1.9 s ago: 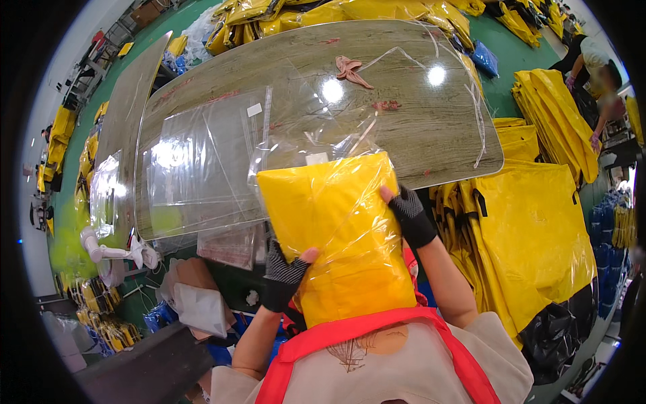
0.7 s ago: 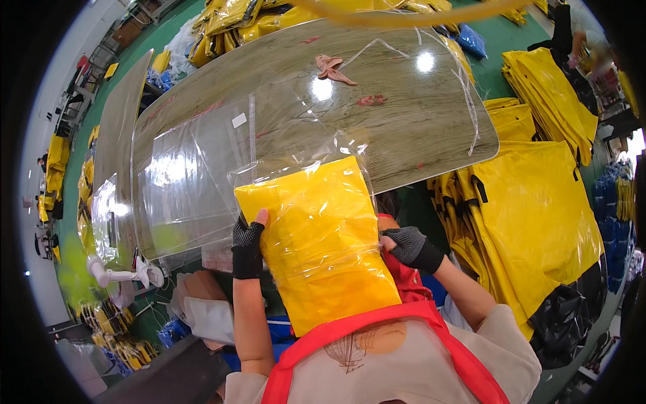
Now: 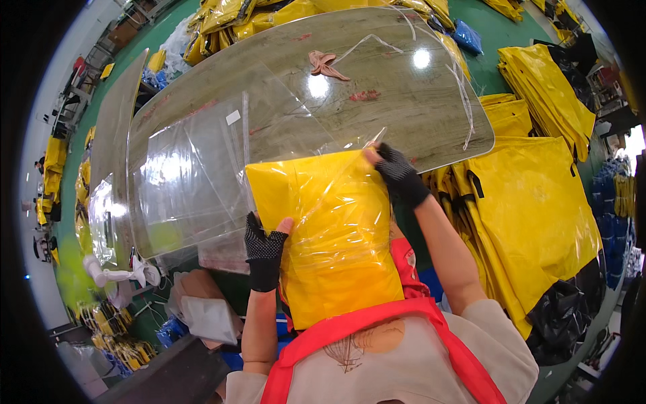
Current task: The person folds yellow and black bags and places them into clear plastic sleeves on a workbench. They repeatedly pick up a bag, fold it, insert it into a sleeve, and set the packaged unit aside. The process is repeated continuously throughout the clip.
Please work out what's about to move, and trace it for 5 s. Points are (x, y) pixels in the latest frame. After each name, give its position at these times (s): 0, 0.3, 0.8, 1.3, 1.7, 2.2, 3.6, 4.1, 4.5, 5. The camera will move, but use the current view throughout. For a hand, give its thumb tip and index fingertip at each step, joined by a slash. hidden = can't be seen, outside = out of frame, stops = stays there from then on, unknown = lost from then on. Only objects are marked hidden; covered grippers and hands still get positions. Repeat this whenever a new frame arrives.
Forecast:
folded yellow and black bag: (329, 234) (310, 237) (315, 243) (295, 170) (329, 166) (348, 100) (404, 142) (330, 208) (331, 210) (317, 195)
clear plastic sleeve: (321, 207) (303, 218) (307, 227) (259, 161) (296, 163) (335, 93) (405, 82) (328, 196) (328, 200) (316, 188)
left hand: (287, 224)/(271, 210) (293, 293)/(281, 263) (309, 311)/(304, 282) (334, 244)/(323, 232) (349, 194)/(347, 130) (383, 192)/(354, 159) unknown
right hand: (365, 164)/(356, 168) (369, 274)/(364, 243) (364, 259)/(363, 231) (397, 211)/(404, 157) (366, 203)/(385, 138) (430, 147)/(434, 124) unknown

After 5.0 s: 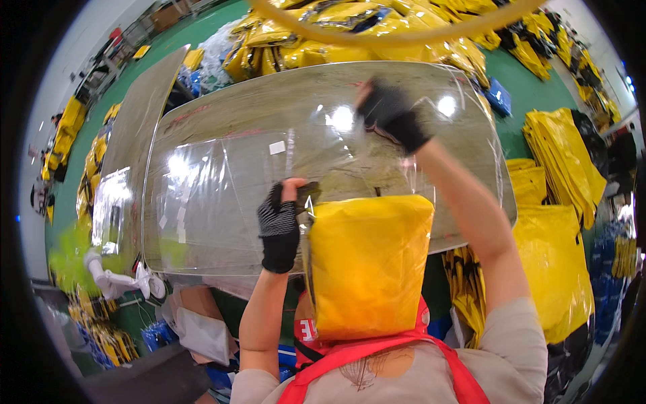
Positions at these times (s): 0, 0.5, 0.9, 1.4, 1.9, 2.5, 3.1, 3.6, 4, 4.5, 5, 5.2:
folded yellow and black bag: (367, 265) (377, 285) (390, 306) (367, 296) (402, 319) outside hidden hidden hidden hidden hidden hidden
clear plastic sleeve: (367, 258) (376, 277) (391, 303) (367, 294) (403, 316) outside hidden hidden hidden hidden hidden hidden
large yellow and black bag: (553, 273) (553, 273) (553, 273) (553, 273) (553, 273) (540, 304) (576, 265) (412, 224) (376, 218) (382, 190) (371, 152) (379, 152)
left hand: (290, 183)/(303, 185) (244, 221)/(252, 211) (241, 296)/(246, 292) (357, 254)/(360, 206) (381, 301)/(369, 252) outside (378, 118)/(402, 147) (230, 141)/(229, 141) (170, 180)/(158, 171) (314, 171)/(311, 143) (336, 181)/(331, 149) (350, 186)/(346, 152)
right hand: (358, 105)/(360, 101) (459, 178)/(437, 178) (487, 253)/(463, 246) (434, 262)/(431, 237) (419, 277)/(426, 226) (493, 249)/(504, 247) (510, 282)/(496, 278) (273, 348)/(266, 341) (448, 210)/(457, 193) (521, 151)/(516, 150) (529, 93)/(530, 76) (447, 79)/(449, 74)

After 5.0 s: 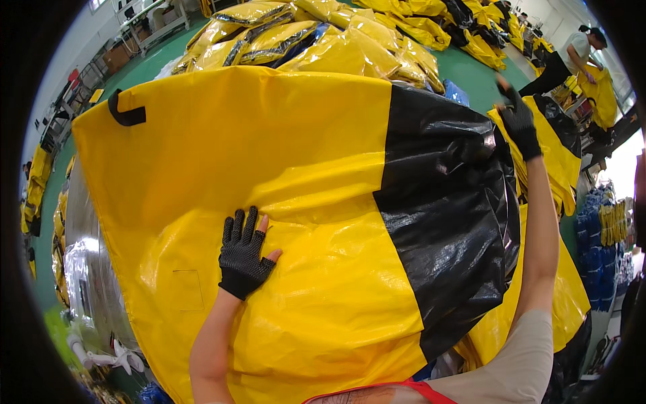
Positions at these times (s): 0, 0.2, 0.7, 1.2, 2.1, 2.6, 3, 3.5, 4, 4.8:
large yellow and black bag: (298, 232) (307, 230) (271, 226) (306, 295) (295, 291) (326, 287) (284, 299) (307, 282) (331, 307) (345, 286)
left hand: (274, 252)/(262, 218) (289, 259)/(278, 220) (319, 279)/(313, 234) (305, 322)/(295, 283) (160, 401)/(146, 376) (292, 278)/(266, 246) (127, 307)/(116, 315) (116, 316)/(116, 310) (216, 276)/(192, 238) (377, 298)/(398, 274)
right hand: (498, 101)/(499, 79) (393, 104)/(396, 95) (346, 36)/(342, 34) (432, 272)/(418, 256) (415, 294)/(403, 281) (461, 158)/(469, 140) (491, 145)/(489, 141) (489, 159)/(489, 159) (445, 225)/(443, 175) (460, 277)/(466, 261)

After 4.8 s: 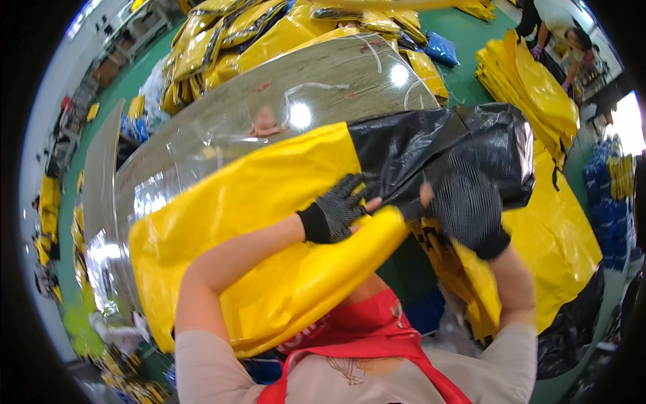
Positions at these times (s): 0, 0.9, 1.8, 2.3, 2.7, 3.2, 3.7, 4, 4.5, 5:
large yellow and black bag: (318, 207) (265, 220) (305, 206) (332, 199) (308, 200) (253, 216) (230, 234) (236, 229) (235, 232) (246, 229)
left hand: (358, 225)/(374, 198) (165, 317)/(159, 311) (213, 241)/(190, 216) (332, 225)/(319, 182) (379, 185)/(372, 153) (374, 180)/(362, 153) (310, 241)/(308, 198) (263, 236)/(249, 192) (229, 219)/(214, 198) (149, 265)/(158, 273)
right hand: (422, 186)/(427, 171) (383, 116)/(397, 116) (382, 149)/(405, 135) (437, 139)/(449, 136) (443, 126)/(459, 122) (335, 192)/(342, 166) (273, 256)/(258, 239) (286, 223)/(286, 186) (232, 233)/(227, 202) (225, 239)/(218, 214)

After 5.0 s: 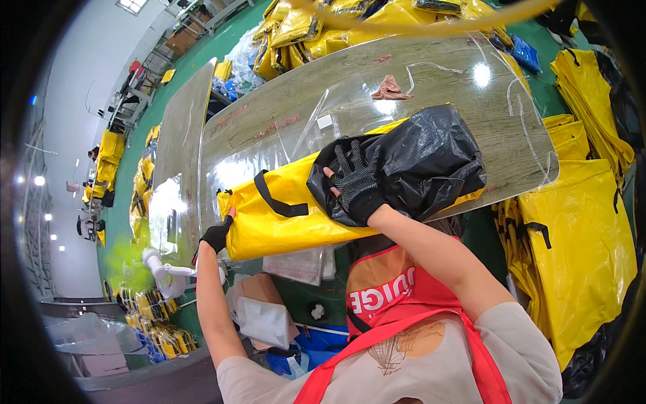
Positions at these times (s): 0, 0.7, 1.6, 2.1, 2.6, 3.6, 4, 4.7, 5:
large yellow and black bag: (348, 187) (342, 190) (420, 153) (418, 162) (422, 170) (489, 172) (482, 184) (474, 237) (462, 245)
left hand: (231, 212)/(235, 223) (201, 215)/(201, 204) (464, 145)/(465, 125) (448, 139)/(455, 110) (415, 167)/(408, 131) (486, 246)/(494, 211) (381, 90)/(377, 91) (389, 193)/(391, 176) (376, 176)/(385, 167)
right hand: (331, 190)/(328, 165) (325, 203)/(318, 182) (372, 247)/(370, 228) (473, 166)/(481, 140) (467, 198)/(469, 181) (505, 224)/(505, 210) (515, 221)/(511, 207) (517, 258)/(516, 233) (505, 263)/(500, 242)

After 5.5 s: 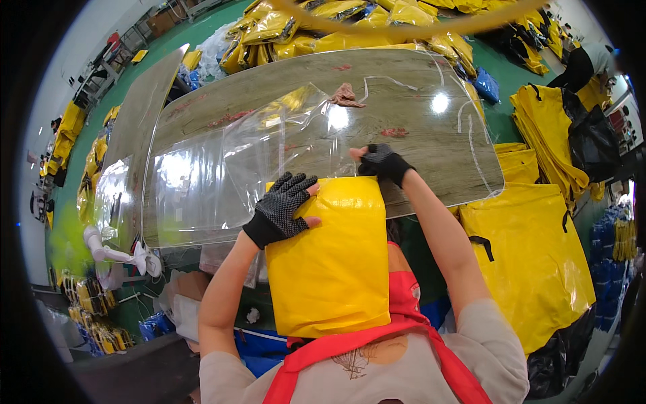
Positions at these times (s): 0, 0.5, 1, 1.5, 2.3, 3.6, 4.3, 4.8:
large yellow and black bag: (329, 258) (333, 254) (347, 256) (365, 257) (364, 257) (371, 259) (370, 257) (359, 256)
clear plastic sleeve: (291, 146) (316, 138) (341, 145) (373, 143) (345, 159) (367, 197) (368, 217) (354, 228)
left hand: (319, 219)/(317, 184) (306, 223)/(292, 188) (314, 228)/(301, 202) (322, 260)/(318, 243) (316, 274)/(316, 258) (318, 249)/(321, 238) (324, 242)/(325, 228) (316, 243)/(318, 233)
right hand: (360, 160)/(364, 166) (378, 181)/(375, 186) (384, 203)/(380, 195) (416, 235)/(409, 234) (401, 255)/(394, 244) (421, 223)/(416, 233) (412, 223)/(400, 220) (395, 237)/(391, 225)

